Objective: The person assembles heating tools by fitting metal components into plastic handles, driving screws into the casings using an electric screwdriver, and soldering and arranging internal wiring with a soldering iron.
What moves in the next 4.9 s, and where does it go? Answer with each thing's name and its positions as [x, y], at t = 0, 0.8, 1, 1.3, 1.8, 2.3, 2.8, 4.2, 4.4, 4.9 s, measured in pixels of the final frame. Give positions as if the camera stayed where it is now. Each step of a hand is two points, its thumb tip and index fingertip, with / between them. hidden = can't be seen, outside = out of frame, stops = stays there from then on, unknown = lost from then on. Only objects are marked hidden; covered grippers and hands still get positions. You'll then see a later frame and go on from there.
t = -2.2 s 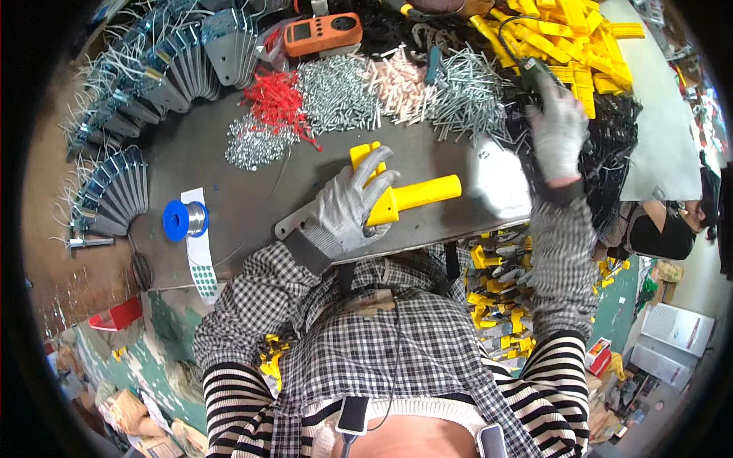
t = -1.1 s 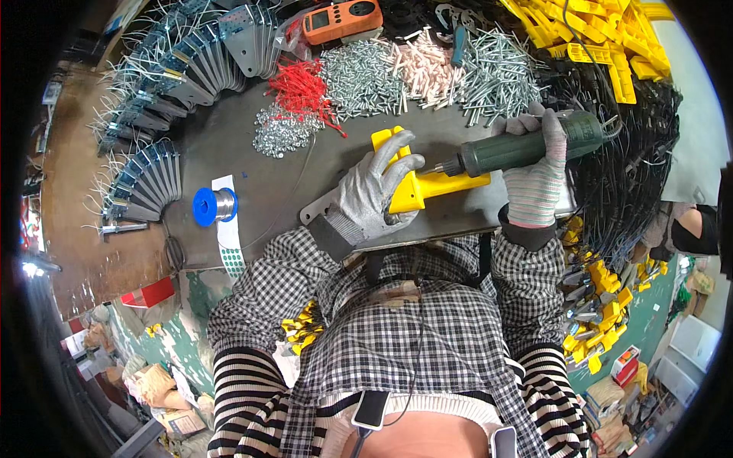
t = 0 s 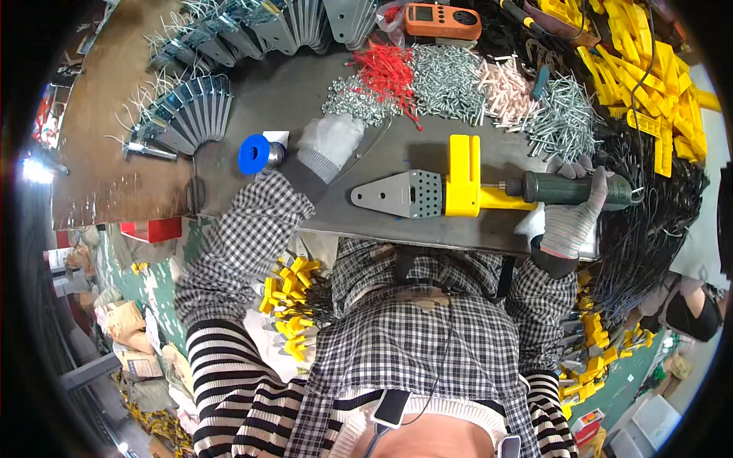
dark green electric screwdriver: [568, 190] [566, 191] [566, 190] [565, 190] [566, 190] [571, 187] [575, 209] [560, 212] stops
left hand: [349, 135]/[347, 135] [431, 187]/[430, 176] [429, 187]/[429, 175] [428, 187]/[428, 176] [449, 218]/[433, 176] [401, 174]/[400, 148] [348, 154]/[349, 150] [421, 208]/[421, 196] [421, 208]/[422, 197] [432, 214]/[427, 198]
right hand: [603, 172]/[586, 161] [603, 175]/[587, 167] [604, 175]/[589, 169] [603, 177]/[587, 172] [600, 173]/[589, 172] [601, 167]/[591, 156] [609, 197]/[595, 182] [594, 198]/[581, 192] stops

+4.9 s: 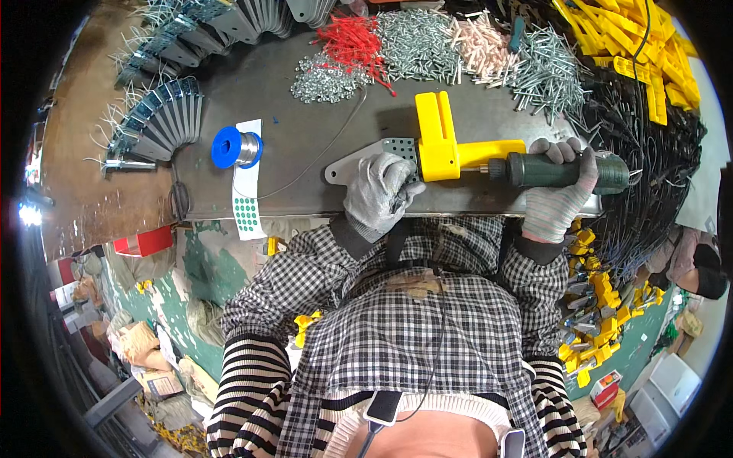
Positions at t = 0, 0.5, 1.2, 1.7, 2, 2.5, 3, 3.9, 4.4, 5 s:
yellow handle with grey metal heating plate: [431, 158] [435, 157] [426, 165] [460, 152] [449, 152] [449, 149] [415, 158] [432, 135] stops
dark green electric screwdriver: [557, 172] [559, 175] [588, 83] [588, 106] stops
black power cord: hidden hidden hidden hidden hidden [649, 174] [665, 166] [559, 172] [549, 146] [563, 115]
left hand: [418, 186]/[409, 168] [421, 184]/[415, 172] [369, 174]/[393, 148] [418, 180]/[432, 120] [434, 148]/[445, 132] [424, 124]/[433, 117] [404, 210]/[381, 131] [463, 116]/[468, 107] [455, 76]/[451, 74] [461, 140]/[466, 133]
right hand: [592, 154]/[577, 146] [591, 161]/[579, 145] [586, 90]/[599, 78] [483, 155]/[482, 134] [446, 193]/[448, 181] [644, 167]/[651, 160] [667, 158]/[673, 162] [509, 222]/[510, 201] [489, 161]/[489, 147] [510, 121]/[501, 125]

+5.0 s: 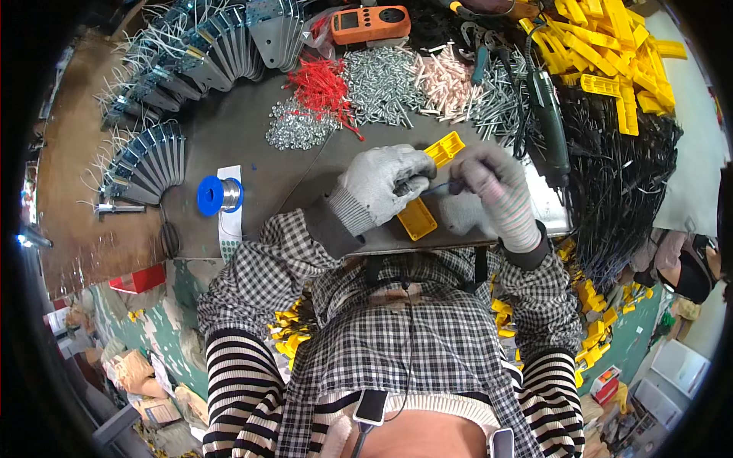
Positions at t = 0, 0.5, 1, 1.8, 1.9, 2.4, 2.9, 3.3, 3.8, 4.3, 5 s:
white insulating sleeve: hidden [427, 157] [450, 153] [483, 148] [481, 149] [471, 132] [469, 153] [465, 161] [464, 177] [473, 177] [444, 183]
white insulating sleeve: hidden hidden hidden hidden hidden hidden hidden hidden [431, 168] [433, 171] [414, 177]
left hand: [423, 182]/[427, 174] [413, 153]/[418, 145] [425, 179]/[429, 169] [423, 115]/[421, 105] [420, 111]/[419, 103] [414, 130]/[423, 128] [407, 156]/[414, 147] [419, 170]/[424, 159] [414, 168]/[422, 159] [413, 168]/[426, 164] [415, 176]/[420, 162]
right hand: [467, 163]/[459, 166] [473, 170]/[470, 169] [459, 193]/[460, 177] [479, 165]/[481, 171] [478, 163]/[479, 170] [458, 142]/[457, 146] [454, 167]/[454, 166] [447, 175]/[454, 166] [447, 183]/[459, 172] [457, 183]/[464, 174] [440, 190]/[447, 175]

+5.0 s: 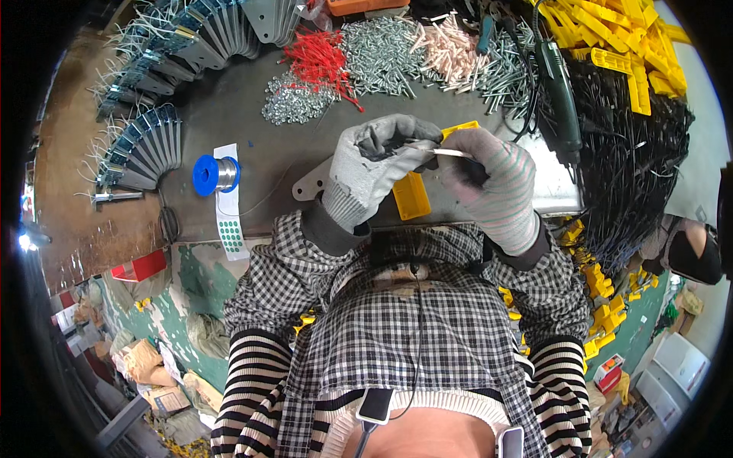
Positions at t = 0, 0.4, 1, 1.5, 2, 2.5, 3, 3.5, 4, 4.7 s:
black power cord: [525, 129] [525, 129] [538, 134] [532, 133] [535, 105] [539, 112] [522, 125] [511, 127] [503, 127] [490, 126]
white insulating sleeve: [451, 152] [450, 136] hidden hidden hidden hidden hidden hidden [423, 126] hidden
white insulating sleeve: [419, 145] [442, 129] hidden hidden hidden hidden hidden hidden [420, 124] hidden
small red indicator wire: hidden hidden hidden hidden [440, 86] [446, 105] [351, 109] [367, 136] [368, 139] [347, 161]
left hand: [420, 143]/[426, 129] [441, 137]/[447, 125] [424, 164]/[418, 133] [361, 108]/[376, 99] [412, 98]/[420, 89] [445, 122]/[445, 115] [339, 138]/[335, 136] [351, 146]/[347, 132] [383, 147]/[378, 140] [362, 158]/[362, 149]
right hand: [447, 159]/[455, 143] [459, 160]/[458, 144] [477, 166]/[480, 163] [463, 155]/[467, 151] [445, 105]/[445, 95] [461, 112]/[459, 105] [433, 168]/[432, 138] [417, 151]/[412, 140] [412, 137]/[410, 126] [408, 161]/[408, 150]

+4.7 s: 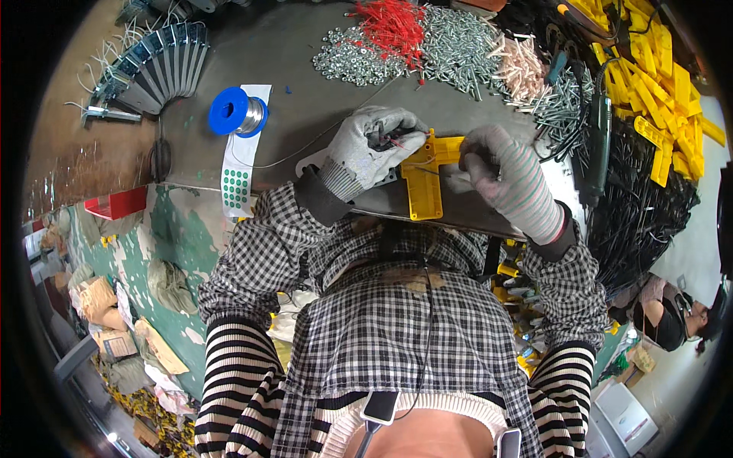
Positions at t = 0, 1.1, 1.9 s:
black power cord: [555, 157] [536, 153] [548, 162]
small red indicator wire: [396, 141] [390, 138] [411, 152]
right hand: [468, 161]/[471, 151] [432, 151]/[428, 139] [446, 149]/[441, 149]

